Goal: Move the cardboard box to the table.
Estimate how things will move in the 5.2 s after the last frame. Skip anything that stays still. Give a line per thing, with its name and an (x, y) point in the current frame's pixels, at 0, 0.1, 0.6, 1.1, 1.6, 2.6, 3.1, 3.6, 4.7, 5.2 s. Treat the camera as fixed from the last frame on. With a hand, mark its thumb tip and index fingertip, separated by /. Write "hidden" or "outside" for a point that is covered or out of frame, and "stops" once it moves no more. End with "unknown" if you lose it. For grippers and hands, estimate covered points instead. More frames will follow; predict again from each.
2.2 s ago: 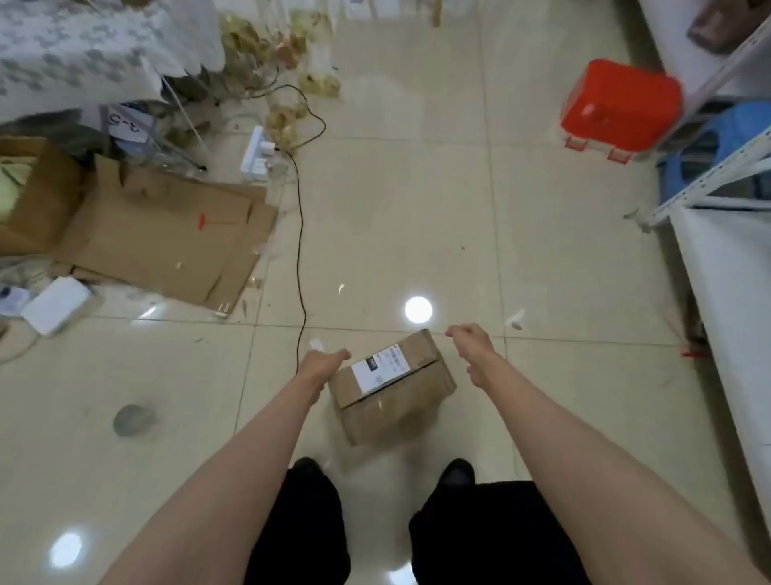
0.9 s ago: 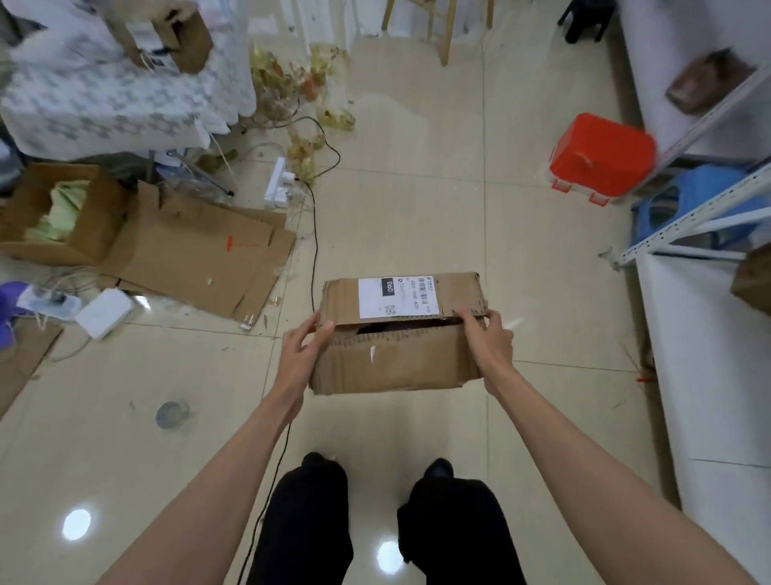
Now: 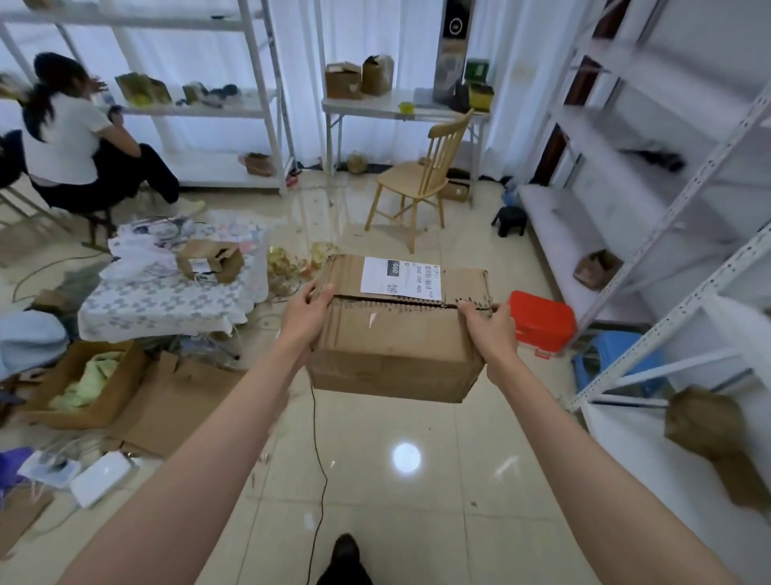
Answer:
brown cardboard box with white label: (400, 328) (388, 305) (383, 210) (409, 149) (394, 118) (399, 61) (383, 53) (357, 47) (372, 56) (371, 64)
left hand: (328, 280)/(315, 276) (323, 260)/(311, 257) (331, 177)/(321, 180) (364, 129)/(355, 135) (356, 103)/(350, 109) (374, 47)/(370, 51) (358, 45)/(353, 50) (335, 40)/(332, 45) (355, 54)/(353, 61) (357, 65)/(355, 70)
right hand: (462, 300)/(483, 307) (451, 279)/(472, 287) (440, 192)/(463, 204) (448, 135)/(463, 150) (425, 111)/(434, 118) (427, 60)/(432, 72) (406, 50)/(411, 59) (380, 49)/(385, 57) (392, 59)/(396, 66) (390, 70)/(393, 77)

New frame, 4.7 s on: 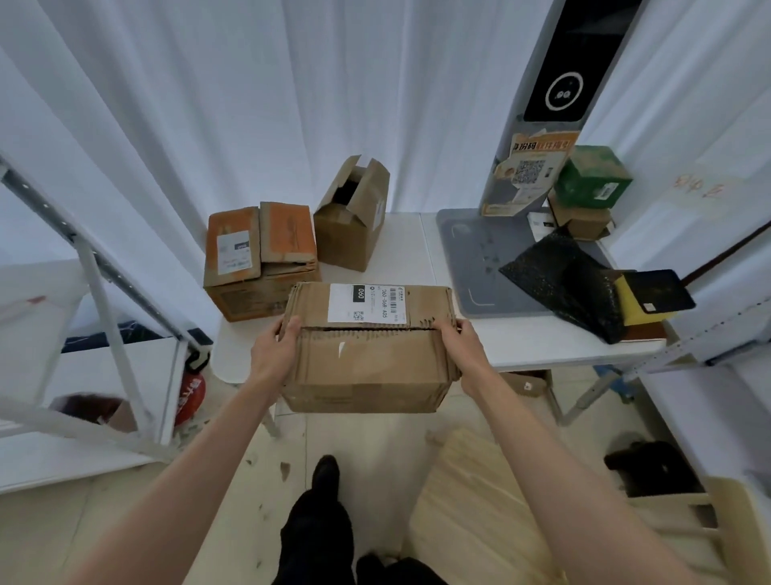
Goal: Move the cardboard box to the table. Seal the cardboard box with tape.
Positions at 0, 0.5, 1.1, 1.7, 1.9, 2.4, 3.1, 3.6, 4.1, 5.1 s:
brown cardboard box with white label: (369, 346) (355, 298) (359, 301) (362, 302) (364, 303) (364, 301) (397, 264) (410, 247) (413, 246) (412, 257)
yellow tape roll: (465, 335) (465, 335) (465, 335) (465, 335) (465, 335) (465, 335) (465, 335) (465, 335) (469, 330) (464, 223)
small teal box cutter: hidden hidden (433, 296) (436, 307) (445, 304) (469, 297) (502, 287) (499, 320) (501, 305) (501, 305)
left hand: (295, 312)/(290, 312) (301, 278)/(296, 278) (299, 284)/(293, 286) (302, 285)/(294, 286) (301, 285)/(296, 285) (303, 284)/(299, 284) (358, 287)/(346, 306) (400, 277)/(397, 297) (394, 274)/(359, 288) (393, 283)/(372, 254)
right hand: (438, 318)/(446, 320) (412, 289)/(418, 293) (439, 305)/(436, 303) (444, 311)/(452, 305) (437, 311)/(433, 306) (433, 310)/(436, 309) (501, 295)/(504, 300) (499, 333)/(506, 335) (461, 328)/(468, 329) (459, 233)/(460, 221)

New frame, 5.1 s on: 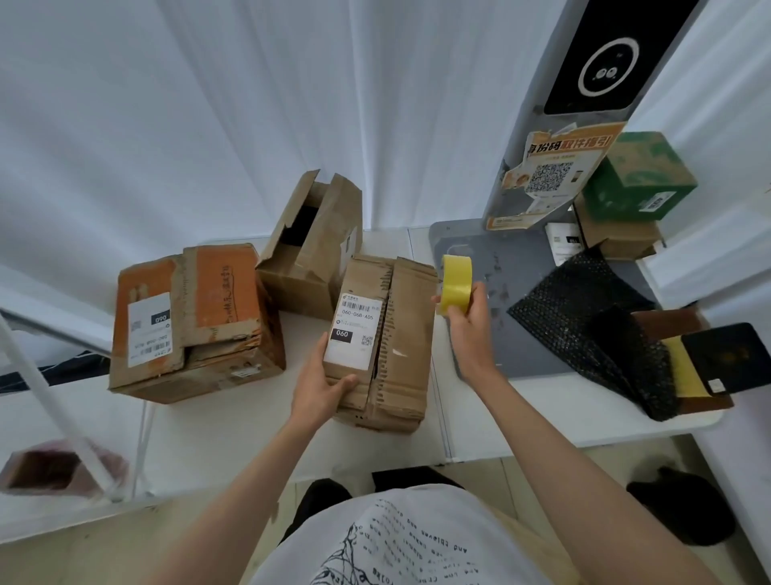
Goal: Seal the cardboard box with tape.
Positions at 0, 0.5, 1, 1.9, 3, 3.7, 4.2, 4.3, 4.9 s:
brown cardboard box with white label: (382, 341) (388, 353) (382, 357) stops
yellow tape roll: (457, 283) (418, 292) (408, 298) (382, 283) (393, 260) (377, 257) (382, 284) (383, 288) (404, 324)
left hand: (358, 378)/(330, 332) (400, 384)/(340, 322) (382, 305)/(364, 272) (348, 242)/(362, 241) (359, 277)/(354, 272) (348, 252)/(335, 239) (340, 247)/(325, 233) (344, 243)/(330, 228) (403, 308)/(399, 228)
right hand: (447, 309)/(448, 295) (410, 319)/(405, 302) (418, 331)/(404, 324) (395, 299)/(381, 280) (412, 264)/(405, 268) (382, 262)/(382, 255) (377, 287)/(388, 303) (375, 279)/(387, 301) (400, 304)/(407, 319)

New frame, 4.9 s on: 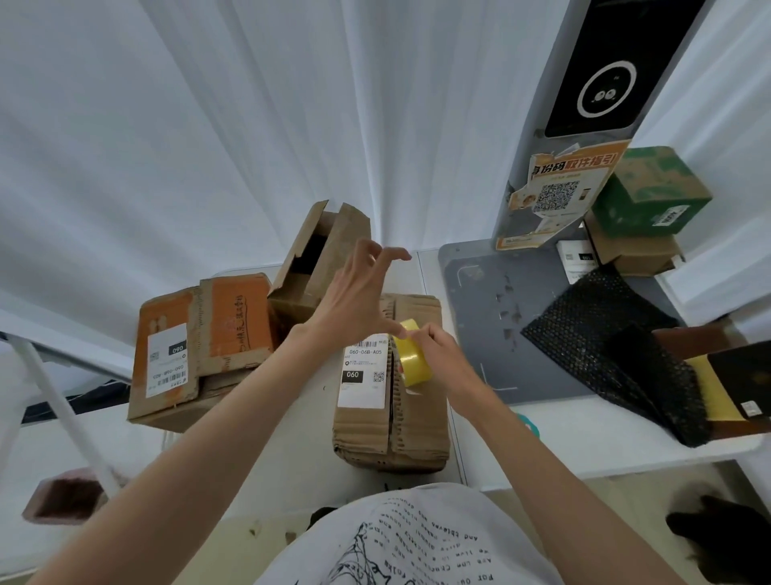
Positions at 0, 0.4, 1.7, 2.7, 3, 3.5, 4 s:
small teal box cutter: (528, 426) (528, 426) (442, 303) (405, 306) (400, 305) (402, 303) (421, 301)
left hand: (408, 336)/(402, 257) (405, 341)/(409, 245) (416, 342)/(402, 293) (413, 349)/(392, 264) (412, 345)/(392, 262) (413, 347)/(390, 265) (428, 344)/(404, 263)
right hand: (407, 331)/(415, 346) (469, 328)/(460, 343) (443, 304)/(434, 288) (408, 310)/(399, 306) (404, 308)/(396, 305) (404, 307)/(394, 306) (426, 304)/(415, 304)

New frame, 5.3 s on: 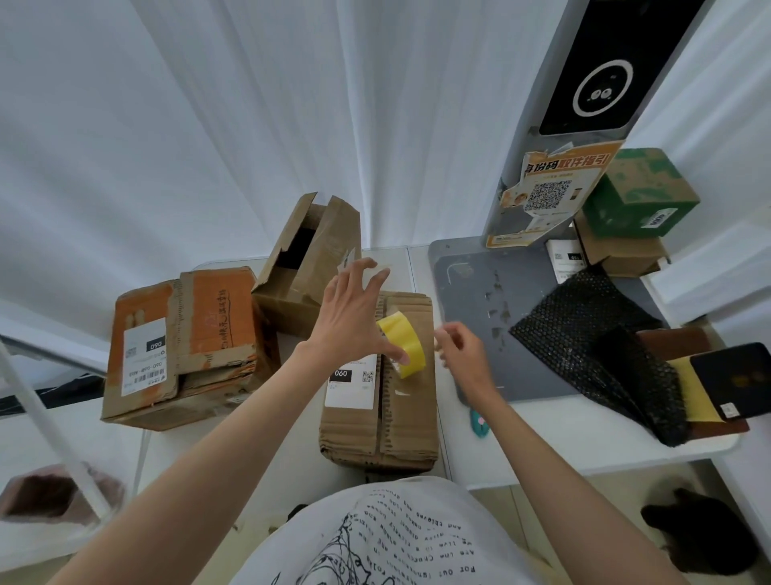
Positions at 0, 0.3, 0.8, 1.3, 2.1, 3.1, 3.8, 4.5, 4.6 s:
yellow tape roll: (401, 344) (399, 347) (407, 358) (416, 364) (437, 377) (439, 327) (427, 318) (418, 323) (418, 325)
left hand: (411, 358)/(385, 267) (408, 350)/(386, 263) (358, 282)/(342, 265) (363, 282)/(343, 272) (354, 273)/(343, 267) (448, 332)/(443, 285) (428, 318)/(422, 293) (416, 319)/(416, 296) (419, 320)/(417, 298)
right hand: (436, 331)/(436, 337) (387, 324)/(392, 307) (401, 325)/(397, 323) (406, 324)/(413, 329) (417, 333)/(423, 342) (434, 333)/(460, 292) (425, 321)/(447, 282) (410, 321)/(431, 281) (410, 322)/(432, 282)

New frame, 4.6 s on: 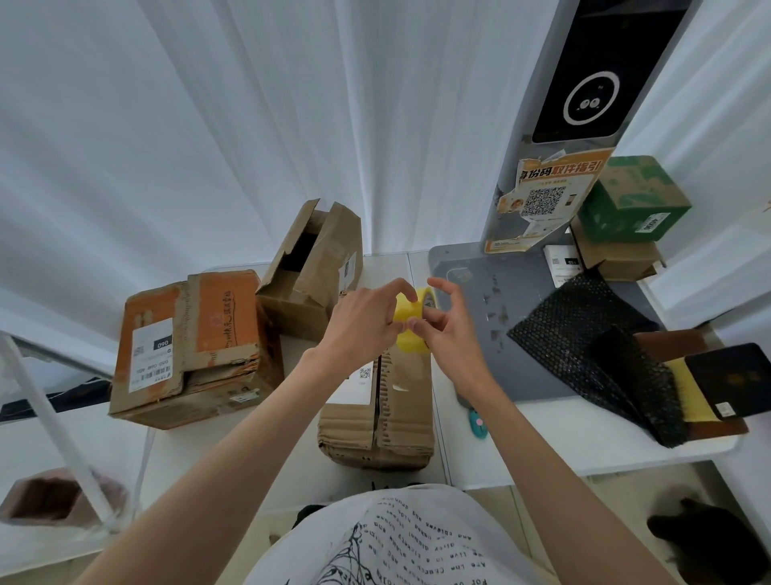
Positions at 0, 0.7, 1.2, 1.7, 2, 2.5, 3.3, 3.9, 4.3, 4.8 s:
yellow tape roll: (414, 321) (414, 322) (415, 319) (413, 326) (411, 327) (411, 330) (409, 328) (387, 351) (392, 355) (411, 332)
left hand: (415, 316)/(413, 294) (409, 319)/(410, 291) (404, 318)/(411, 294) (400, 326)/(406, 314) (405, 323)/(411, 293) (397, 328)/(409, 302) (398, 324)/(410, 291) (387, 311)/(384, 309) (383, 317)/(383, 321) (388, 308)/(382, 314)
right hand: (406, 318)/(427, 280) (401, 323)/(422, 286) (402, 317)/(420, 280) (399, 323)/(417, 284) (397, 321)/(418, 282) (397, 325)/(418, 284) (390, 323)/(414, 278) (372, 342)/(387, 297) (380, 349)/(386, 305) (400, 338)/(405, 299)

